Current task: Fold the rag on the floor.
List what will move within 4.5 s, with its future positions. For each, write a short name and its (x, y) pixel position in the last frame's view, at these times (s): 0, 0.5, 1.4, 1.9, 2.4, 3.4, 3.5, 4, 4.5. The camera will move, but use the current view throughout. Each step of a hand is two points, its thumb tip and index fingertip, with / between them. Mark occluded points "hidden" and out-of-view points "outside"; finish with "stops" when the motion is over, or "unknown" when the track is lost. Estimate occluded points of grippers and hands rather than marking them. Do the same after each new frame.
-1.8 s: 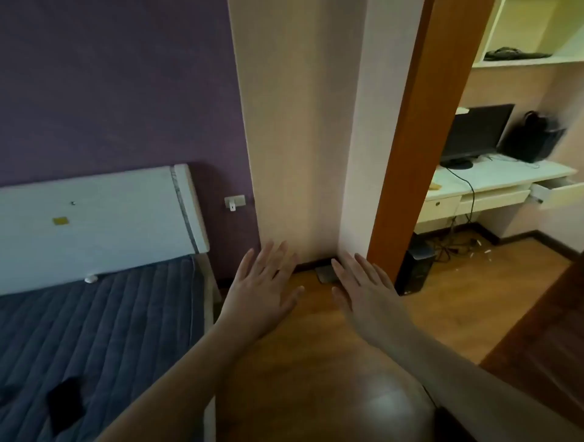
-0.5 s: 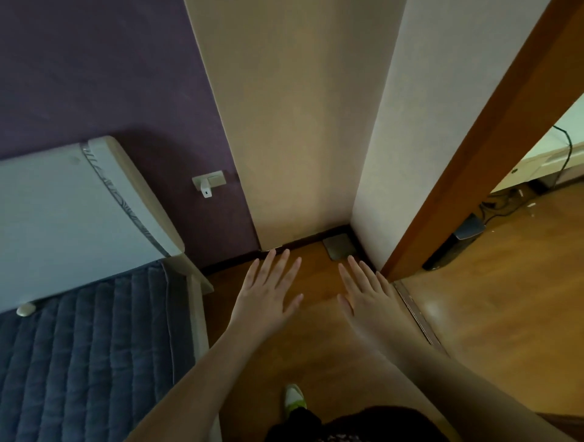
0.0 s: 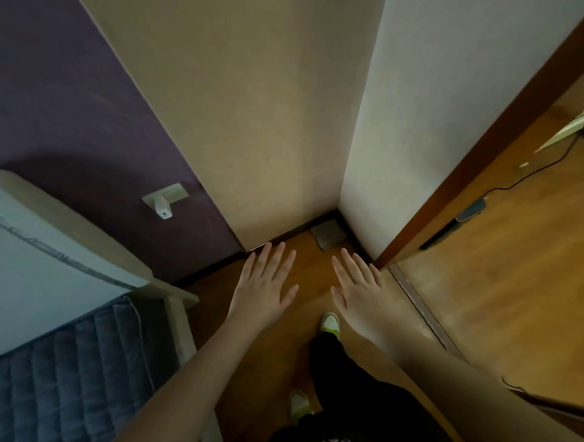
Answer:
gray textured rag: (328, 234) (328, 234) (328, 234) (328, 234) (324, 242) (304, 298) (302, 299) (295, 309) (296, 317)
left hand: (296, 282)/(290, 248) (299, 226)/(297, 206) (292, 241)/(299, 227) (298, 250)/(304, 239) (303, 255)/(307, 245) (284, 305)/(294, 300) (284, 305)/(292, 303) (274, 325)/(286, 317) (278, 320)/(284, 320)
right hand: (330, 283)/(334, 253) (319, 229)/(326, 209) (309, 251)/(316, 240) (312, 254)/(316, 246) (317, 265)/(320, 256) (294, 327)/(298, 317) (294, 329)/(298, 318) (291, 338)/(298, 324) (292, 347)/(297, 334)

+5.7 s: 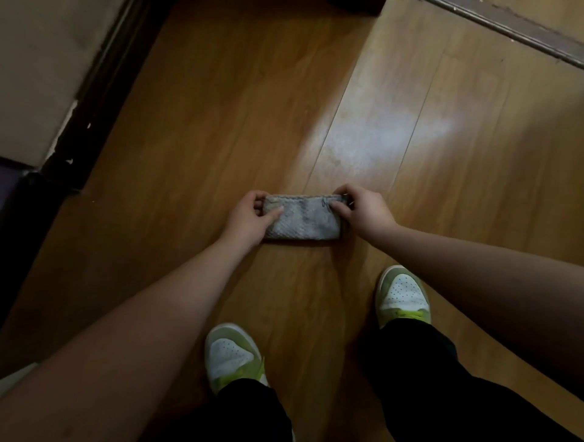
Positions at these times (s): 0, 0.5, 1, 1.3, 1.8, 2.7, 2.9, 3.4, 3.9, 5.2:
gray textured rag: (303, 218) (301, 230) (305, 204) (303, 224) (308, 228) (301, 235) (304, 226) (327, 208) (310, 205) (321, 198)
left hand: (279, 209)/(270, 200) (275, 228)/(272, 210) (260, 230)/(272, 212) (275, 262)/(277, 246) (278, 238)/(289, 217) (275, 230)/(269, 221) (289, 219)/(289, 205) (289, 163)/(306, 177) (300, 192)/(288, 164) (317, 205)/(311, 181)
right hand: (331, 200)/(333, 195) (321, 229)/(327, 203) (352, 225)/(338, 202) (343, 244)/(337, 230) (321, 195)/(311, 187) (324, 217)/(321, 203) (323, 229)/(314, 199) (329, 216)/(324, 205) (329, 203)/(316, 197) (333, 209)/(320, 194)

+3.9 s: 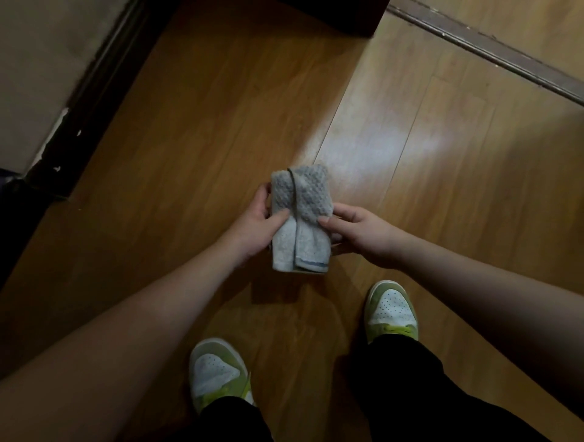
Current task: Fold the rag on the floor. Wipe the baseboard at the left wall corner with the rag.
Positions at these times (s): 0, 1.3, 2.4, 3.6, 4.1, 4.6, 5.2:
gray textured rag: (301, 220) (312, 213) (294, 230) (289, 239) (307, 206) (287, 207) (176, 184)
left hand: (291, 206)/(280, 179) (308, 220)/(302, 197) (293, 207)/(300, 209) (285, 182)/(305, 229) (319, 228)/(306, 197) (296, 229)/(283, 200) (190, 195)/(166, 184)
right hand: (320, 218)/(307, 212) (323, 225)/(311, 209) (313, 226)/(315, 213) (305, 247)/(300, 210) (320, 216)/(324, 203) (296, 218)/(298, 196) (211, 176)/(214, 145)

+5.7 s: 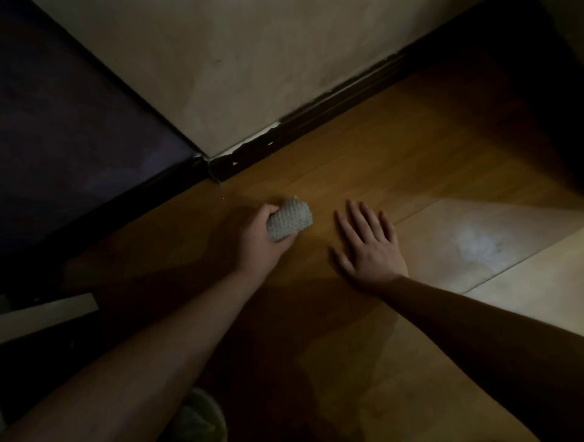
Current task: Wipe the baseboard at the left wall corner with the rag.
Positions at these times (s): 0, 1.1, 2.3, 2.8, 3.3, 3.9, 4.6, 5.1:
gray textured rag: (289, 219) (181, 250) (204, 190) (74, 256) (142, 210) (187, 173) (144, 202) (76, 234)
left hand: (296, 236)/(282, 214) (191, 265)/(156, 245) (219, 194)/(189, 186) (92, 255)/(56, 264) (157, 203)/(128, 215) (201, 162)/(177, 176) (148, 200)/(124, 207) (87, 229)/(64, 243)
right hand: (335, 247)/(342, 211) (306, 258)/(308, 226) stops

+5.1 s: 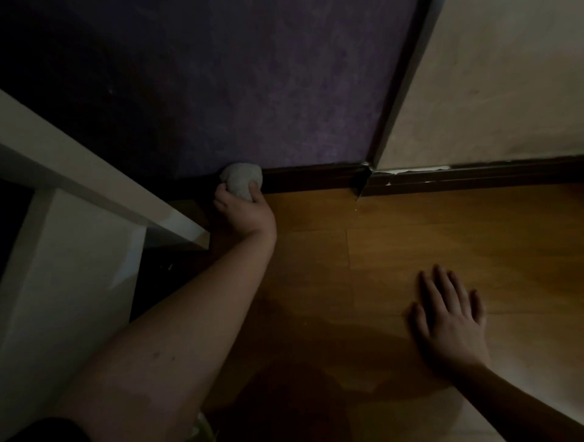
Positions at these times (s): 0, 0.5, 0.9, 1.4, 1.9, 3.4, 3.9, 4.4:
gray textured rag: (241, 180) (364, 173) (358, 169) (335, 172) (355, 173) (573, 254) outside outside
left hand: (253, 181)/(227, 183) (374, 179)/(347, 168) (367, 172)/(340, 168) (340, 176)/(314, 168) (363, 180)/(336, 171) (575, 261)/(577, 221) outside/(580, 216) outside
right hand: (415, 303)/(428, 272) (414, 302)/(427, 271) (414, 301)/(426, 271) (415, 302)/(426, 270) (415, 301)/(427, 271) (566, 289)/(568, 229) (574, 261)/outside outside

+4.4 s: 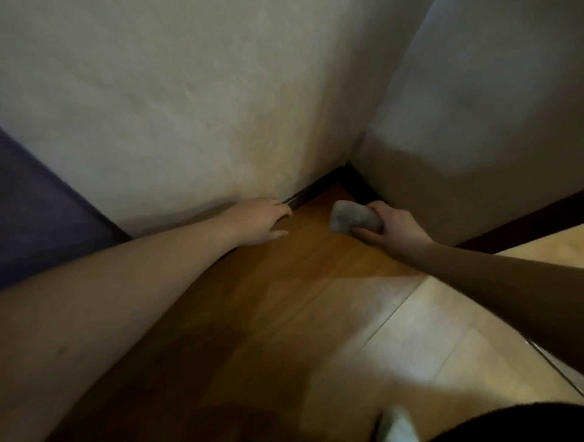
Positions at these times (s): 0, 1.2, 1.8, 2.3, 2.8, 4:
gray textured rag: (353, 218) (340, 186) (298, 215) (323, 212) (278, 228) (205, 277)
left hand: (290, 232)/(292, 212) (260, 315)/(249, 270) (262, 314)/(251, 270) (253, 319)/(247, 271) (227, 333)/(205, 301) (193, 349)/(171, 325)
right hand: (351, 229)/(360, 211) (343, 191)/(348, 185) (293, 220)/(302, 212) (319, 217)/(323, 214) (271, 236)/(278, 224) (206, 286)/(211, 263)

